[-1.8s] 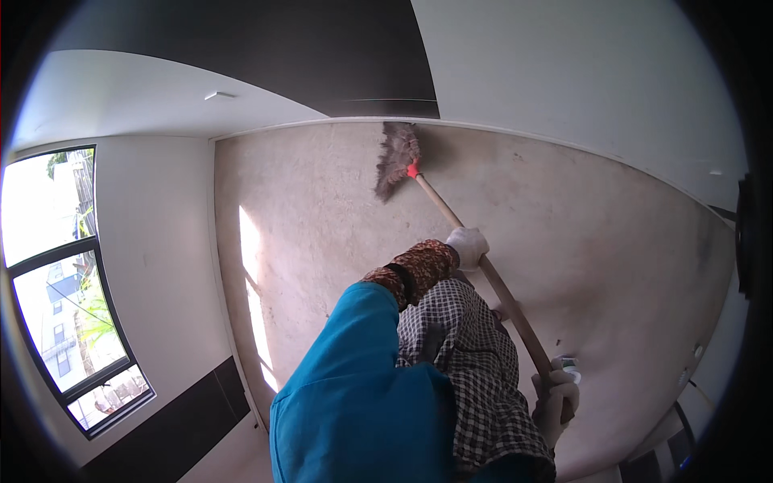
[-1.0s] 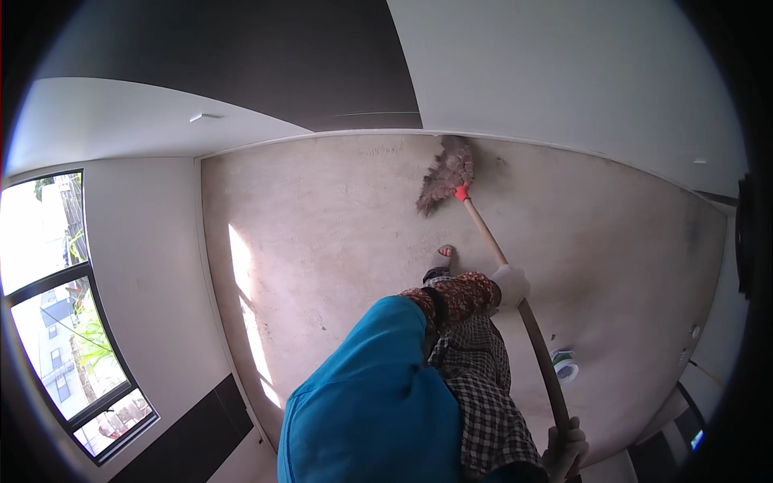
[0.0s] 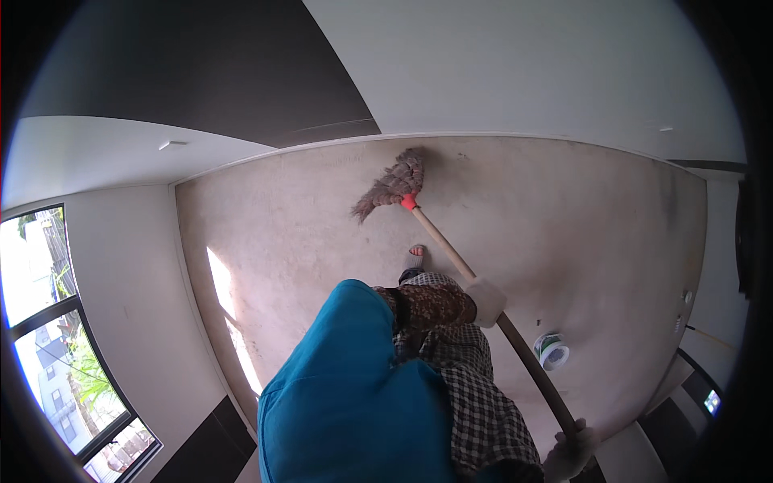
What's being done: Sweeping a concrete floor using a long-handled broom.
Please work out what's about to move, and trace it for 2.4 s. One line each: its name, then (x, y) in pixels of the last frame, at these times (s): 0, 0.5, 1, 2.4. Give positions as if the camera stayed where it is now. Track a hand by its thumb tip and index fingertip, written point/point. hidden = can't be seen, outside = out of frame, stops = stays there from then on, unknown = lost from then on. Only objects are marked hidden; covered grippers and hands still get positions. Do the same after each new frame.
long wooden-handled broom: (461, 264) (532, 255) (471, 259) (516, 246)
left hand: (487, 319)/(485, 314) (531, 313)/(533, 310) (458, 295)/(458, 289) (511, 276)/(514, 273)
right hand: (593, 438)/(584, 436) (566, 478)/(558, 469) (550, 413)/(543, 416) (558, 440)/(549, 440)

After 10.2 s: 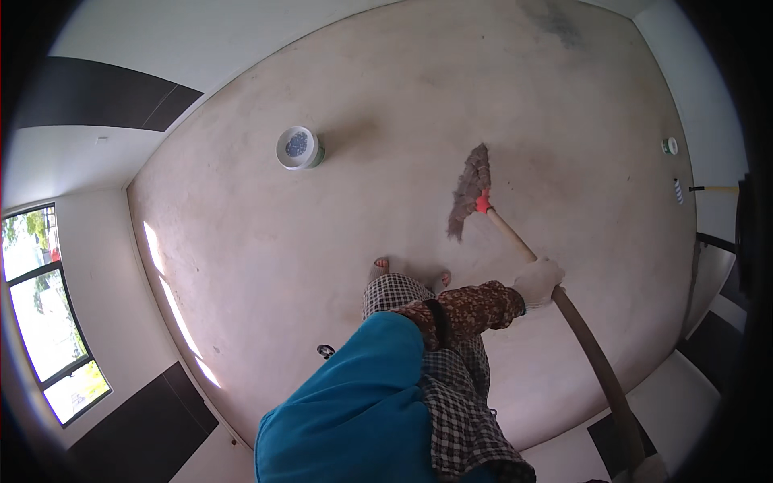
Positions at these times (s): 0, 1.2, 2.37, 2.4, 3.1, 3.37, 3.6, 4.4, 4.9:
long wooden-handled broom: (531, 258) (452, 243) (447, 229) (464, 230) (412, 185) (505, 222) (560, 254) (467, 184) (563, 213)
left hand: (559, 294)/(551, 286) (472, 263)/(468, 260) (457, 238)/(450, 235) (464, 241)/(458, 238) (423, 197)/(415, 197) (512, 242)/(508, 239) (552, 273)/(546, 267) (470, 195)/(463, 191) (575, 256)/(572, 249)

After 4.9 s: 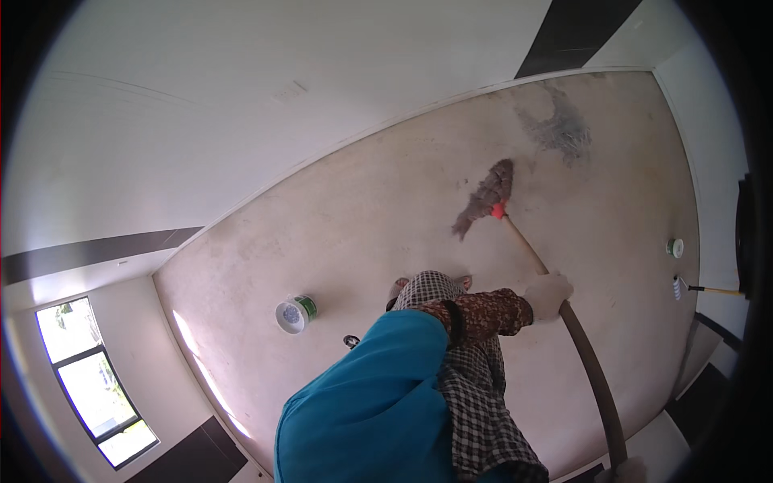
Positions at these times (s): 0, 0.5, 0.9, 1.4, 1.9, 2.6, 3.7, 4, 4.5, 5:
long wooden-handled broom: (541, 268) (357, 252) (505, 252) (435, 256) (503, 283) (580, 293) (472, 256) (554, 282) (484, 247) (553, 304)
left hand: (561, 304)/(558, 299) (370, 258)/(366, 255) (524, 283)/(524, 278) (441, 276)/(439, 271) (515, 311)/(513, 307) (570, 319)/(570, 315) (469, 281)/(466, 276) (534, 301)/(534, 298) (469, 273)/(462, 267) (527, 320)/(528, 319)
right hand: outside (510, 307)/(504, 314) (634, 451)/(618, 446) (586, 376)/(577, 391) (623, 461)/(604, 469) outside (607, 398)/(592, 408) (595, 451)/(575, 461) (587, 420)/(568, 425) (579, 471)/(557, 476)

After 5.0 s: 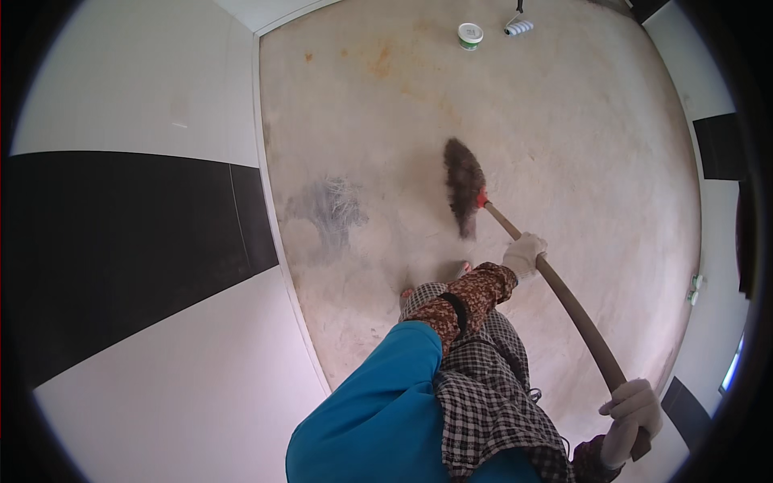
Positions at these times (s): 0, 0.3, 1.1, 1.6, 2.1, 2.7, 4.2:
long wooden-handled broom: (527, 248) (476, 246) (448, 242) (486, 233) (448, 249) (516, 145) (369, 206)
left hand: (537, 257)/(537, 255) (504, 254)/(498, 255) (491, 249)/(489, 246) (518, 247)/(517, 239) (485, 262)/(480, 258) (575, 205)/(576, 198) (417, 213)/(414, 213)
right hand: (630, 418)/(619, 423) (674, 392)/(658, 403) (689, 324)/(683, 341) (669, 371)/(653, 383) (660, 353)/(647, 367) unknown

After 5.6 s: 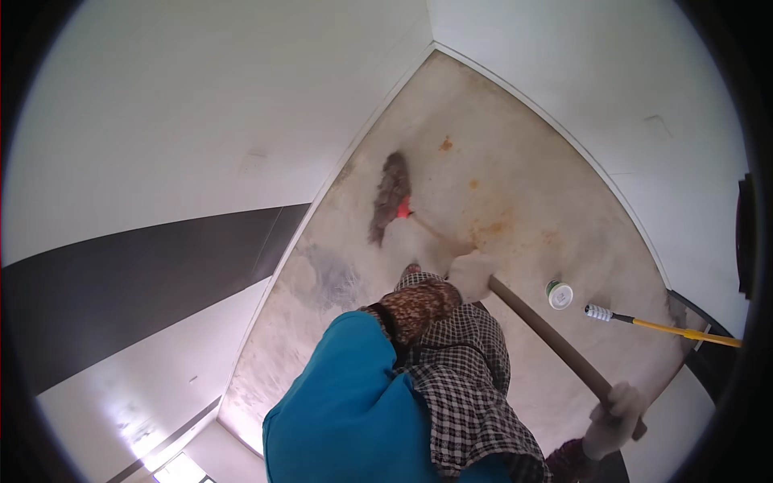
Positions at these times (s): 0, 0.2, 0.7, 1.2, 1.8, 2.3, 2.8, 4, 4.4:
long wooden-handled broom: (467, 261) (419, 263) (471, 266) (457, 268) (463, 221) (405, 238) (416, 240) (482, 166) (494, 165)
left hand: (488, 282)/(485, 277) (432, 268)/(427, 265) (490, 291)/(490, 284) (474, 290)/(474, 285) (489, 257)/(487, 251) (429, 262)/(425, 257) (457, 269)/(460, 265) (504, 208)/(502, 204) (515, 217)/(515, 210)
right hand: (634, 401)/(619, 411) (569, 357)/(560, 367) (631, 430)/(613, 436) (623, 434)/(609, 434) (630, 396)/(633, 393) (625, 289)/(617, 302) (648, 357)/(645, 367) (633, 382)/(629, 370) (685, 411)/(668, 407)

